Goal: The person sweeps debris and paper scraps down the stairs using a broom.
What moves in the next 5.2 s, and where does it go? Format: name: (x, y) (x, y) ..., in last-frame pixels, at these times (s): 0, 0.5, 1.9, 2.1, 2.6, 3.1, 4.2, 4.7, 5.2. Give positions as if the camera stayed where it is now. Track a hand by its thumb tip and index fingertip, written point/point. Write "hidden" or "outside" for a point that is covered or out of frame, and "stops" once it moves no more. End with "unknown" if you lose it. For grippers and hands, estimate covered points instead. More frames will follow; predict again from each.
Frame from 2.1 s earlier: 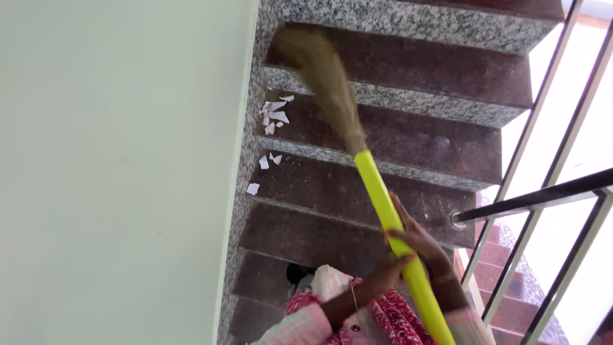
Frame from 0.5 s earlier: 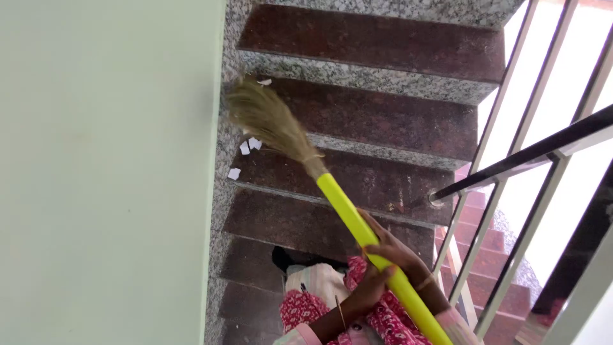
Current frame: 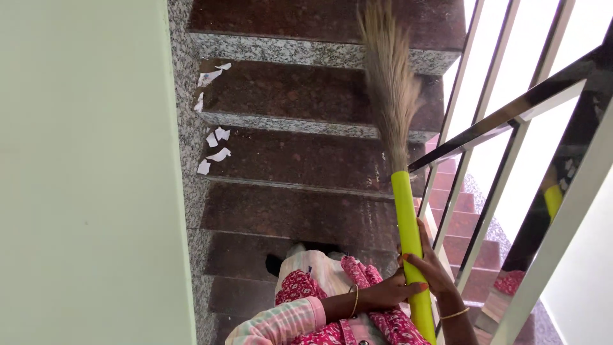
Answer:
grass broom with yellow handle: (401, 184) (376, 183) (371, 234) (359, 223) (314, 261) (313, 234) (282, 244) (330, 253) (367, 239)
left hand: (422, 284)/(420, 271) (403, 267)/(407, 259) (353, 290)/(360, 273) (350, 255)/(358, 260) outside/(346, 323) (307, 283)/(315, 282) (299, 313)/(304, 302) (327, 338)/(332, 310) (357, 293)/(363, 287)
right hand: (404, 257)/(417, 219) (382, 242)/(389, 211) (344, 278)/(364, 257) (341, 248)/(360, 230) (319, 334)/(331, 293) (302, 268)/(322, 241) (283, 290)/(299, 257) (319, 314)/(337, 282) (353, 276)/(374, 250)

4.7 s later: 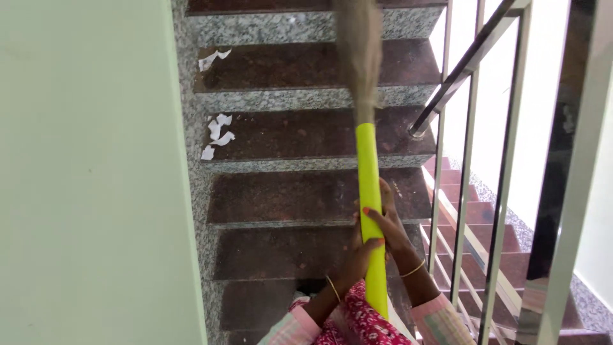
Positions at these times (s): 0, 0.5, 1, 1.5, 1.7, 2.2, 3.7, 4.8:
grass broom with yellow handle: (366, 142) (397, 146) (402, 157) (404, 163) (370, 166) (375, 142) (267, 136) (280, 154)
white paper scraps: (217, 131) (217, 131) (217, 131) (217, 131) (217, 131) (217, 131) (203, 131) (191, 145)
left hand: (379, 238)/(376, 217) (399, 204)/(403, 203) (468, 240)/(454, 222) (420, 226)/(418, 218) (407, 227)/(403, 219) (397, 219)/(389, 202) (332, 180)/(325, 172) (362, 194)/(358, 188)
right hand: (366, 210)/(378, 179) (391, 186)/(406, 164) (444, 220)/(431, 183) (405, 209)/(409, 180) (390, 216)/(384, 182) (380, 200)/(387, 170) (303, 174)/(292, 148) (333, 196)/(320, 175)

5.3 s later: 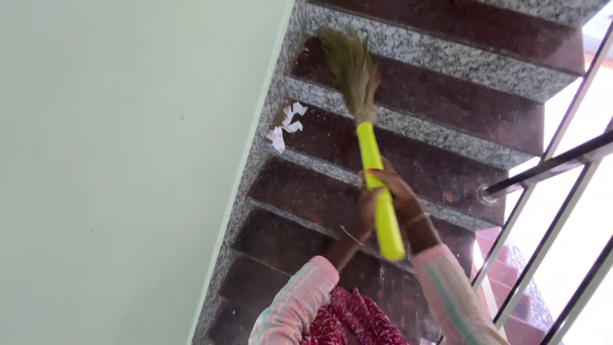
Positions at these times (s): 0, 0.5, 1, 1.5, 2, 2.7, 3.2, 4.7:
grass broom with yellow handle: (367, 139) (353, 167) (401, 160) (346, 144) (394, 171) (338, 169) (409, 161) (354, 153)
left hand: (385, 196)/(383, 186) (400, 233)/(389, 220) (443, 258)/(439, 249) (367, 193)/(376, 197) (459, 283)/(456, 260) (393, 225)/(402, 223) (463, 254)/(469, 250) (360, 211)/(370, 216)
right hand: (370, 171)/(368, 157) (377, 213)/(374, 182) (418, 228)/(425, 190) (347, 177)/(352, 153) (421, 246)/(422, 199) (363, 210)/(358, 177) (443, 227)/(438, 186) (350, 191)/(357, 172)

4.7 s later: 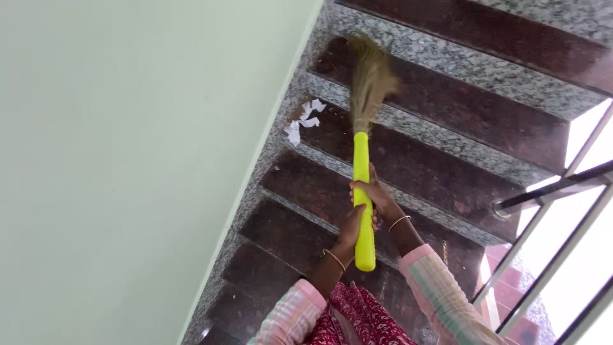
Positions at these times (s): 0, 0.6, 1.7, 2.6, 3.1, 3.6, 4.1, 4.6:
grass broom with yellow handle: (361, 149) (412, 210) (416, 197) (344, 149) (326, 130) (404, 195) (402, 183) (403, 197)
left hand: (362, 206)/(371, 211) (483, 335)/(496, 339) (449, 315)/(457, 314) (342, 206)/(349, 210) (344, 179)/(352, 183) (481, 309)/(488, 300) (396, 251)/(408, 254) (432, 295)/(431, 295)
right hand: (354, 186)/(363, 168) (454, 299)/(453, 251) (422, 281)/(439, 234) (334, 189)/(352, 166) (329, 169)/(337, 143) (458, 273)/(443, 228) (392, 228)/(407, 203) (409, 264)/(417, 224)

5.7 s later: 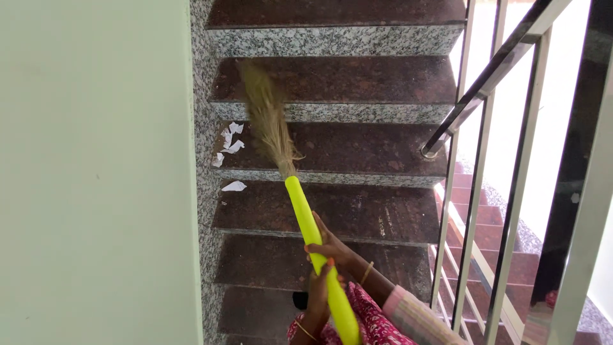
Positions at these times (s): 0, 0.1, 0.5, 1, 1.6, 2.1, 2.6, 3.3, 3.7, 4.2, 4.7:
grass broom with yellow handle: (297, 194) (303, 188) (350, 180) (263, 170) (302, 189) (320, 165) (281, 187) (328, 175) (264, 177) (274, 166) (309, 195)
left hand: (330, 261)/(334, 266) (345, 266)/(344, 266) (352, 242)/(356, 242) (283, 221)/(289, 221) (385, 263)/(373, 242) (341, 226)/(343, 221) (350, 242)/(343, 233) (337, 246)/(342, 244) (318, 235)/(311, 225) (300, 223)/(301, 218) (385, 273)/(375, 251)
right hand: (307, 250)/(311, 211) (316, 250)/(324, 208) (337, 223)/(355, 198) (263, 213)/(275, 181) (345, 246)/(336, 211) (323, 211)/(334, 179) (319, 233)/(315, 197) (324, 224)/(337, 195) (290, 229)/(289, 193) (275, 210)/(287, 181) (348, 256)/(341, 215)

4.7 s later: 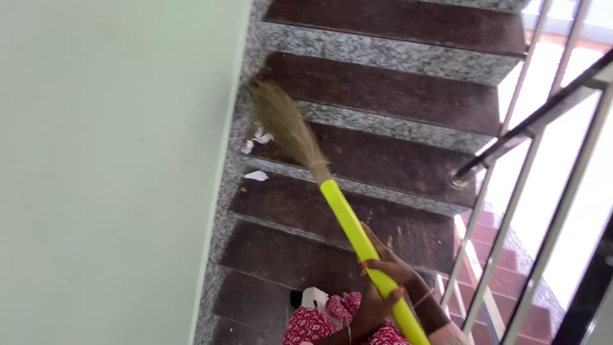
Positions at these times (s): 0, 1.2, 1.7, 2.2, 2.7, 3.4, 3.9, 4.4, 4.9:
grass broom with yellow handle: (335, 197) (411, 198) (431, 219) (380, 211) (418, 217) (321, 199) (340, 204) (277, 213) (375, 218)
left hand: (398, 290)/(390, 266) (432, 306)/(424, 283) (425, 300)/(425, 292) (424, 313)/(410, 288) (408, 297)/(410, 284) (363, 300)/(359, 275) (336, 277)/(340, 266) (334, 296)/(335, 283) (371, 302)/(374, 286)
right hand: (363, 266)/(363, 224) (413, 271)/(426, 233) (413, 272)/(435, 246) (396, 285)/(403, 243) (400, 270)/(421, 244) (335, 274)/(344, 230) (324, 253)/(345, 225) (296, 279)/(302, 237) (359, 275)/(382, 245)

